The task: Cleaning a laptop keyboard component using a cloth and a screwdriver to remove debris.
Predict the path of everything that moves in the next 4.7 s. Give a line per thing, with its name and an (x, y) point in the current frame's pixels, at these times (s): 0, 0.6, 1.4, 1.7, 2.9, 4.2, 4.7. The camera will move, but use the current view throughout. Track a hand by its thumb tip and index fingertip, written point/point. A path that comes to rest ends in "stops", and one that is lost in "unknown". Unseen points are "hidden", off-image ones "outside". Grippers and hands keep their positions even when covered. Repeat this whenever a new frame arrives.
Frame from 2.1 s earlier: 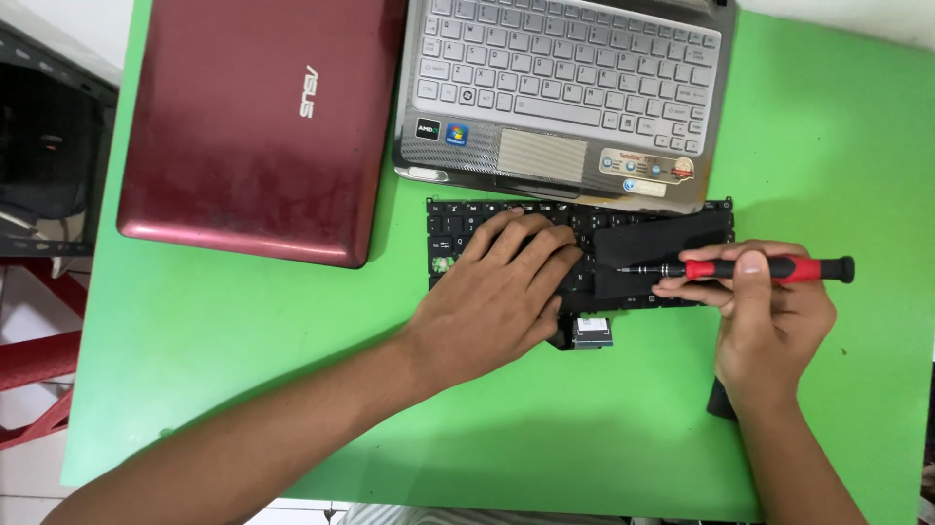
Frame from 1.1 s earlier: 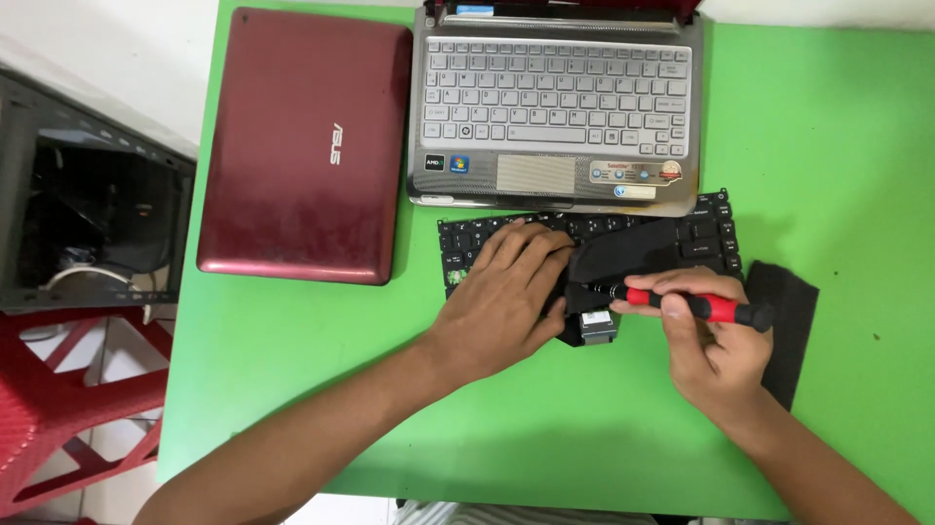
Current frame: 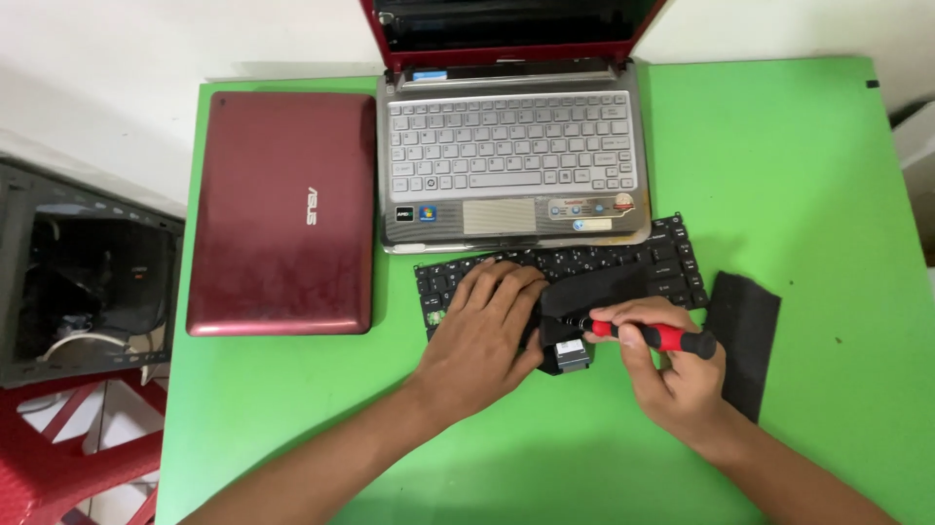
red and black screwdriver: (637, 334) (636, 328) (638, 294) (637, 304) (613, 321) (618, 296) (621, 294)
black cleaning cloth: (596, 296) (581, 301) (583, 276) (584, 290) (551, 324) (564, 319) (570, 320)
left hand: (545, 331)/(544, 285) (539, 333)/(541, 284) (508, 341)/(525, 306) (508, 342)/(527, 303) (511, 347)/(519, 290) stops
right hand: (626, 332)/(620, 320) (629, 325)/(619, 313) (641, 285)/(630, 287) (635, 297)/(629, 298) (603, 319)/(594, 311) (624, 289)/(612, 290) (622, 287)/(610, 290)

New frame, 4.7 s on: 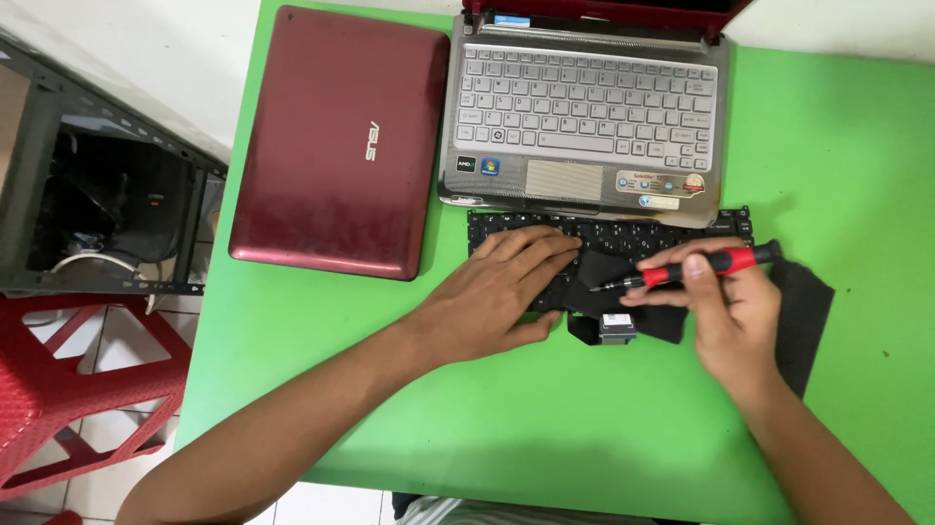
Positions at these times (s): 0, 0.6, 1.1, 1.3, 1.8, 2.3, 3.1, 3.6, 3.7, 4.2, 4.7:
red and black screwdriver: (687, 270) (657, 281) (652, 279) (690, 269) (726, 266) (686, 274) (682, 281) (675, 296) (694, 293) (697, 278) (714, 263)
black cleaning cloth: (625, 292) (593, 299) (592, 299) (627, 293) (653, 284) (615, 285) (617, 293) (601, 295) (620, 291) (638, 294) (645, 289)
right hand: (691, 262)/(673, 265) (664, 277)/(647, 270) (665, 268)/(649, 269) (694, 260)/(673, 260) (720, 257)/(707, 257) (684, 271)/(667, 262) (682, 275)/(667, 269) (671, 298)/(660, 283) (689, 292)/(675, 281) (695, 273)/(680, 264) (730, 252)/(706, 254)

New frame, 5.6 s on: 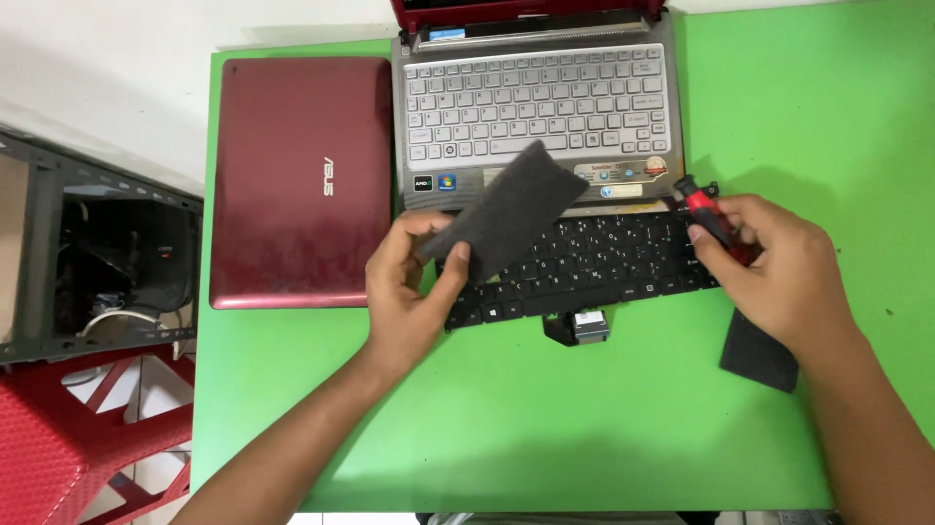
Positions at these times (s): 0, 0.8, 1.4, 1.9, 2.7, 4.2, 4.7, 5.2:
detached black laptop keyboard: (581, 258) (585, 260) (573, 277) (563, 282) (560, 281) (564, 291) stops
red and black screwdriver: (717, 227) (697, 229) (702, 226) (745, 220) stops
black cleaning cloth: (505, 213) (741, 228) (714, 264) (698, 245) (603, 272) (615, 336) (641, 364) (620, 355)
left hand: (460, 246)/(455, 232) (520, 290)/(513, 244) (533, 338)/(515, 249) (504, 313)/(526, 265) (519, 317)/(537, 283) (581, 360)/(582, 327) (575, 330)/(595, 315) (575, 358)/(577, 348)
right hand: (699, 239)/(708, 220) (764, 221)/(760, 200) (677, 258)/(661, 223) (665, 260)/(675, 226) (592, 277)/(596, 264) (612, 324)/(606, 283) (601, 336)/(580, 326) (579, 370)/(559, 312)

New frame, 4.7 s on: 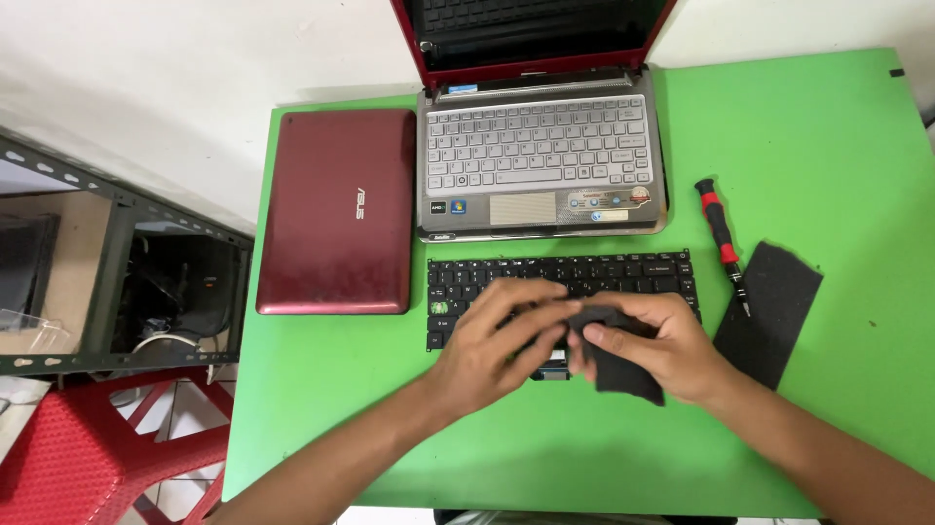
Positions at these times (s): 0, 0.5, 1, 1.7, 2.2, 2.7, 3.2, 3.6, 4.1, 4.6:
detached black laptop keyboard: (562, 295) (562, 295) (562, 295) (541, 302) (550, 300) stops
black cleaning cloth: (619, 354) (602, 349) (600, 348) (627, 309) (622, 292) (625, 292) (606, 303) (603, 297) (618, 296) (617, 303)
left hand: (559, 322)/(574, 307) (560, 346)/(561, 338) (558, 343)/(558, 333) (546, 334)/(544, 331) (534, 333)/(546, 319) stops
right hand: (587, 335)/(570, 327) (569, 366)/(552, 317) (583, 346)/(568, 337) (595, 306)/(590, 296) (614, 300)/(600, 278) (617, 306)/(604, 285) (600, 311)/(581, 288) (608, 309)/(588, 290) (617, 306)/(594, 281) (610, 310)/(590, 290)

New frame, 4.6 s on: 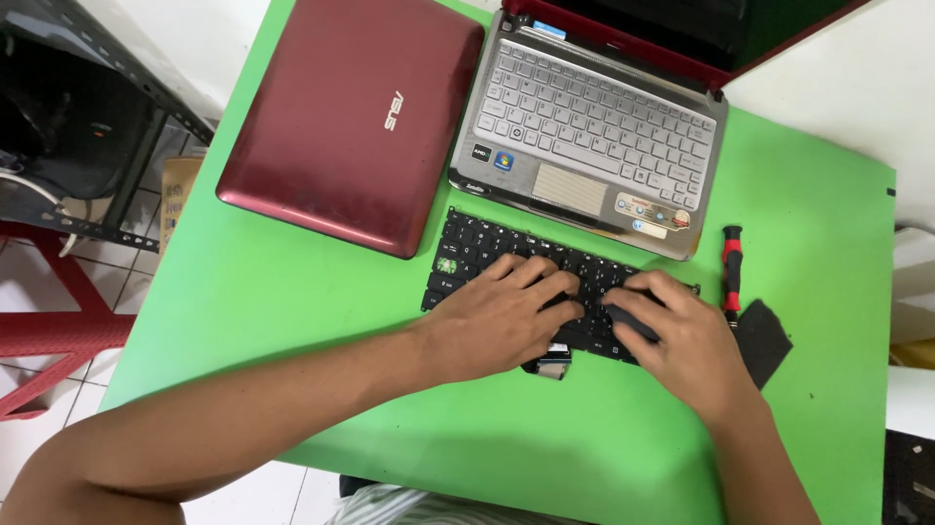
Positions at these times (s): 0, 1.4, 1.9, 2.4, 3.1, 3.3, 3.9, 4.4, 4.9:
detached black laptop keyboard: (562, 293) (556, 295) (558, 291) (580, 293) stops
black cleaning cloth: (631, 318) (629, 308) (629, 308) (668, 305) (623, 317) (613, 329) (634, 327) (595, 325) (637, 325)
left hand: (557, 329)/(570, 312) (553, 327)/(571, 306) (547, 333)/(566, 311) (556, 333)/(586, 308) (558, 319)/(578, 284) (566, 318)/(577, 273) (569, 320)/(571, 254) stops
right hand: (618, 321)/(610, 297) (628, 321)/(611, 307) (635, 314)/(591, 303) (640, 312)/(643, 278) (616, 327)/(611, 309) (610, 352)/(598, 317) (622, 337)/(621, 302) (598, 333)/(592, 310) (626, 327)/(620, 301)

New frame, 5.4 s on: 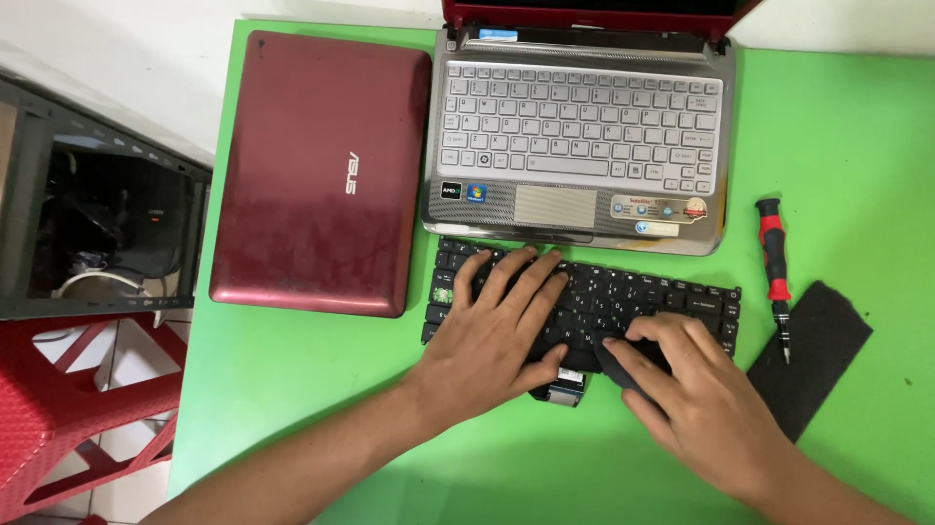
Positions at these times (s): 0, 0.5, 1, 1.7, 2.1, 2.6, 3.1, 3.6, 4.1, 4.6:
detached black laptop keyboard: (581, 316) (582, 317) (583, 317) (582, 336) (582, 328) (582, 330) (578, 329) stops
black cleaning cloth: (628, 360) (629, 354) (626, 352) (609, 383) (600, 369) (640, 305) (618, 322) (671, 308) (634, 337) (574, 336)
left hand: (569, 349)/(560, 278) (571, 349)/(559, 278) (571, 341)/(559, 275) (569, 340)/(568, 269) (585, 351)/(556, 268) (579, 397)/(552, 264) (578, 392)/(549, 263) (590, 385)/(547, 263) (565, 387)/(542, 268) (560, 389)/(538, 272)
right hand: (626, 381)/(611, 343) (629, 369)/(619, 331) (629, 373)/(617, 334) (612, 397)/(597, 368) (620, 381)/(605, 357) (631, 321)/(610, 297) (616, 332)/(597, 315) (657, 302)/(645, 283) (620, 336)/(615, 313) (568, 340)/(564, 318)

